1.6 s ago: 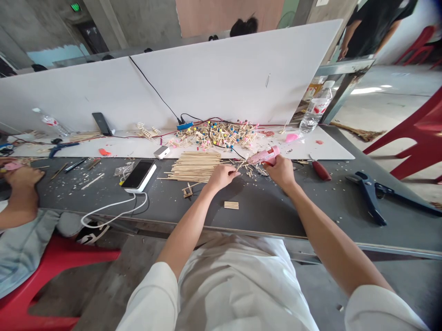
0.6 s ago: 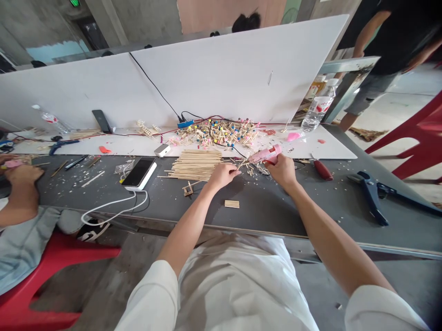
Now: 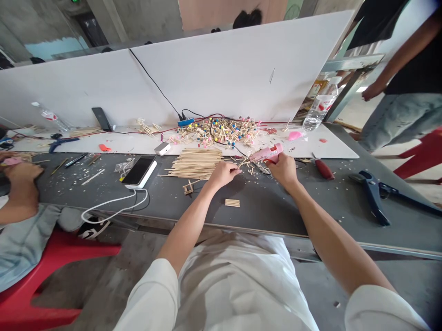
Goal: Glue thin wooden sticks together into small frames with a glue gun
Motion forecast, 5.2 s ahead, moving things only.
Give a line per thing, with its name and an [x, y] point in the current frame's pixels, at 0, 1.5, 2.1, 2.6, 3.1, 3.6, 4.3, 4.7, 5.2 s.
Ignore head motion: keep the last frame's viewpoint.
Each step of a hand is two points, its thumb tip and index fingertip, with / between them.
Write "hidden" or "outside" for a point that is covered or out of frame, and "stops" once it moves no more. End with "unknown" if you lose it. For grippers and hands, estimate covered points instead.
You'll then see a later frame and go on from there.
pink hot glue gun: [269, 154] [288, 145] [282, 153] [278, 158] stops
short wooden stick: [242, 163] [241, 164] [240, 164] [245, 169] [243, 169] [236, 186] [230, 196] stops
left hand: [242, 171]/[233, 177] [238, 167]/[234, 176] [241, 170]/[236, 172] [243, 168]/[240, 169] [246, 170]/[244, 168] [238, 160]/[235, 168] [239, 162]/[235, 171] stops
right hand: [268, 162]/[272, 163] [275, 154]/[286, 155] [281, 161]/[286, 157] [266, 158]/[265, 157] [243, 175]/[245, 174] [237, 184]/[234, 179] [232, 195]/[229, 192] stops

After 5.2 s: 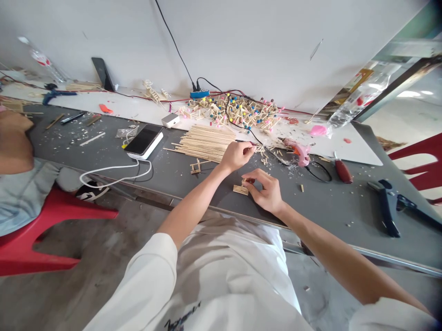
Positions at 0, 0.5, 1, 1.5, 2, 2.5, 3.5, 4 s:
left hand: [258, 147]/[250, 157] [257, 148]/[250, 158] [258, 148]/[250, 157] [257, 148]/[249, 158] [257, 148]/[250, 157] [258, 148]/[249, 157] [234, 174]/[234, 177] [234, 186]/[234, 188]

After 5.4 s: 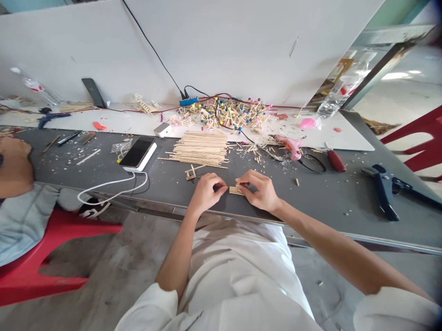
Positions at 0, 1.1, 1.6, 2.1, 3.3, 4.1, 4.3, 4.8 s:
left hand: [227, 186]/[226, 188] [217, 176]/[218, 184] [226, 183]/[225, 187] stops

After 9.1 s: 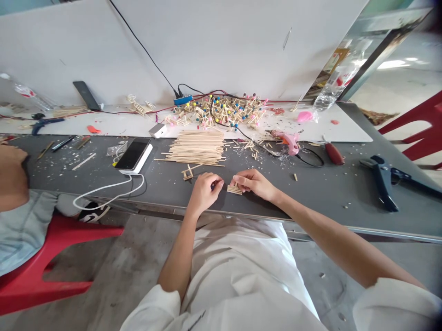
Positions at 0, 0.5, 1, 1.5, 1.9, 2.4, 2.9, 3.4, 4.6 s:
left hand: [223, 181]/[222, 186] [223, 181]/[223, 186] [223, 181]/[222, 185] [223, 181]/[222, 186] [223, 181]/[222, 186] [223, 181]/[223, 186] [229, 189]/[227, 194] [230, 192]/[230, 195] [229, 190]/[231, 188]

